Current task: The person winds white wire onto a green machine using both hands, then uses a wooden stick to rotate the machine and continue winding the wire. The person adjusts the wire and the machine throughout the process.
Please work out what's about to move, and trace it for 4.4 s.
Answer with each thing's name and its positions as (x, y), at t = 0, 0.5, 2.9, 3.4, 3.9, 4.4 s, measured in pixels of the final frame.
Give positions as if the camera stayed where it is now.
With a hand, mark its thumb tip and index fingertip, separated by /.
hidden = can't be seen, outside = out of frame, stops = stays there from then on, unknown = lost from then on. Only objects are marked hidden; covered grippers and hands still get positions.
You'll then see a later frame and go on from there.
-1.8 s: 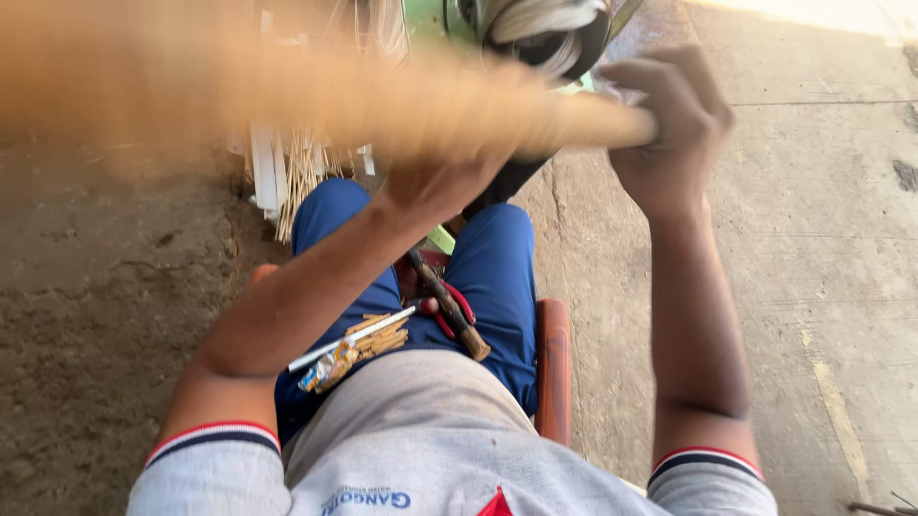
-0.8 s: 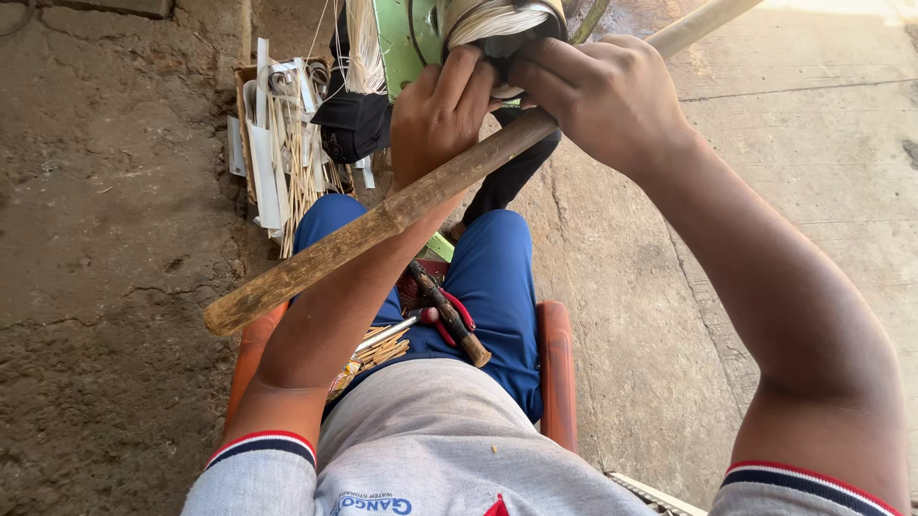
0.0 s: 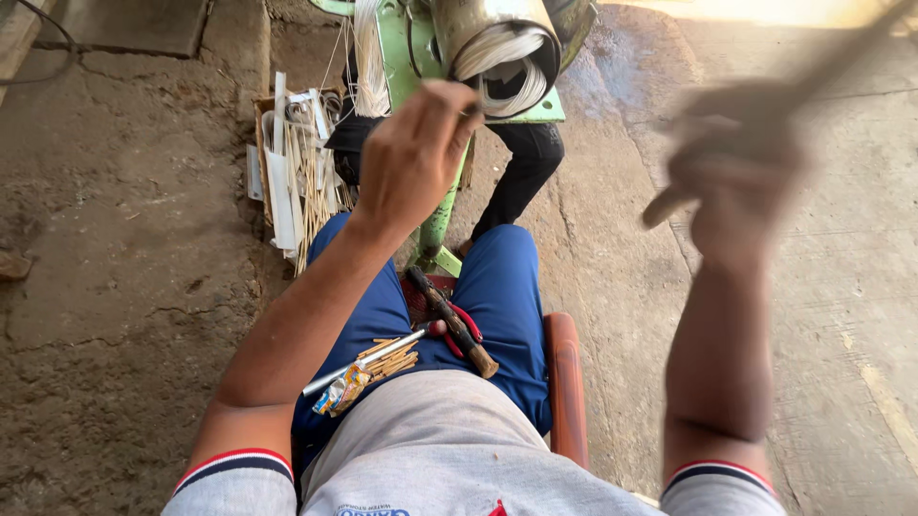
long wooden stick: (818, 79) (692, 165) (718, 62) (709, 109) (720, 166) (706, 66)
metal motor stator with white windings: (498, 50) (496, 58) (515, 58) (504, 57) (501, 42) (506, 63)
left hand: (483, 112)/(472, 80) (459, 54)/(447, 6) (474, 63)/(459, 23) (479, 63)/(462, 25) (471, 66)/(457, 18) (468, 65)/(458, 19)
right hand: (672, 150)/(668, 156) (871, 355)/(776, 241) (771, 159)/(663, 46) (805, 210)/(679, 79) (802, 270)/(710, 141) (764, 168)/(670, 55)

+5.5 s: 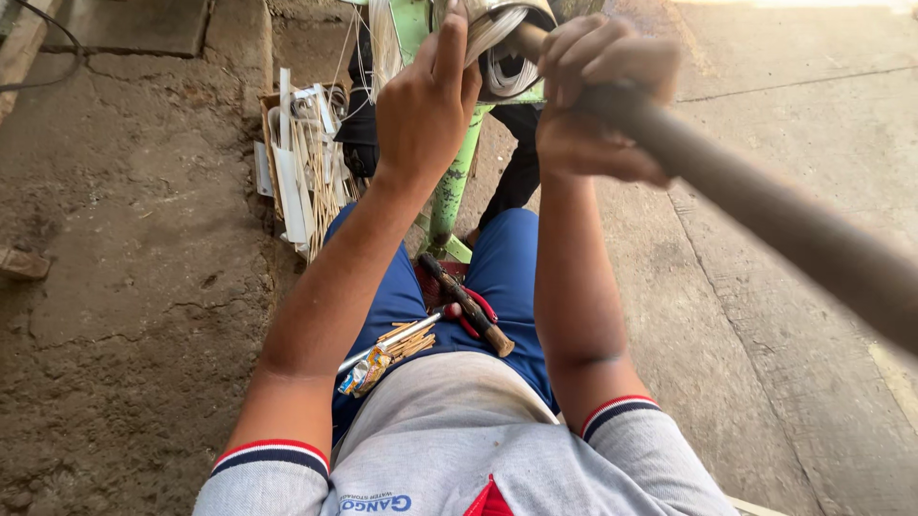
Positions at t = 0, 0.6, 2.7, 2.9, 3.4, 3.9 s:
long wooden stick: (688, 158) (708, 131) (747, 309) (742, 305) (733, 171) (728, 283)
right hand: (672, 189)/(599, 71) (763, 221)/(653, 93) (857, 427)/(771, 303) (823, 383)/(732, 282) (659, 282)/(625, 254) (644, 280)/(640, 253)

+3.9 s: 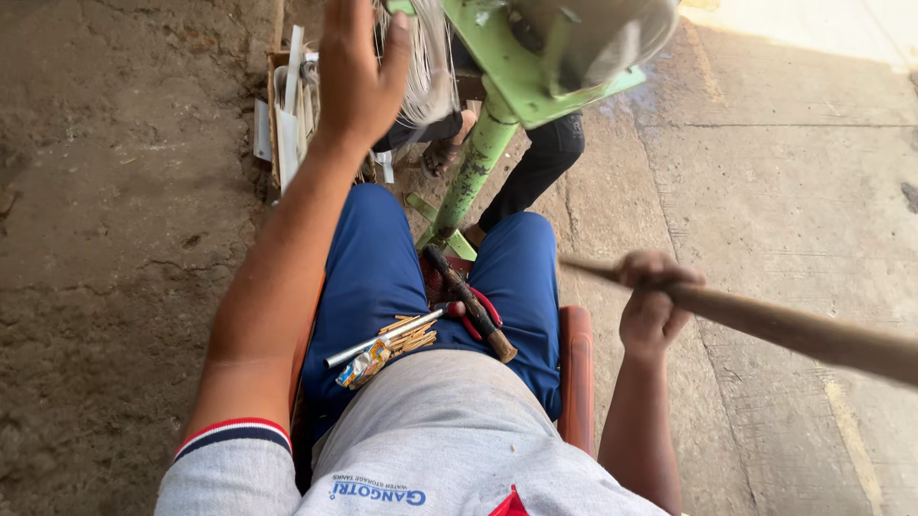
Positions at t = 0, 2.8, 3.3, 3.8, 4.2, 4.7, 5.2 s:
long wooden stick: (739, 315) (512, 177) stops
metal motor stator with white windings: hidden hidden (582, 55) (562, 48) (567, 43) (553, 42) (550, 52)

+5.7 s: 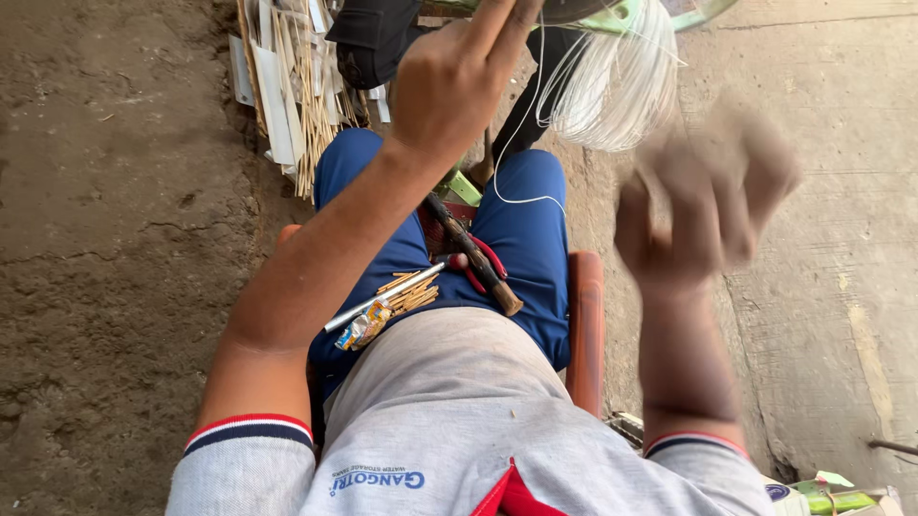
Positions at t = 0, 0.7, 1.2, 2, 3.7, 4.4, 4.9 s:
long wooden stick: (488, 155) hidden hidden hidden (765, 291) (886, 260) (863, 201)
metal motor stator with white windings: (567, 7) outside outside outside outside outside outside
left hand: (476, 37)/outside (469, 37)/outside (477, 40)/outside (503, 30)/outside (490, 37)/outside outside outside
right hand: (618, 172)/(628, 167) (479, 133)/(481, 132) (539, 98)/(523, 113) (548, 107)/(533, 105) outside outside unknown

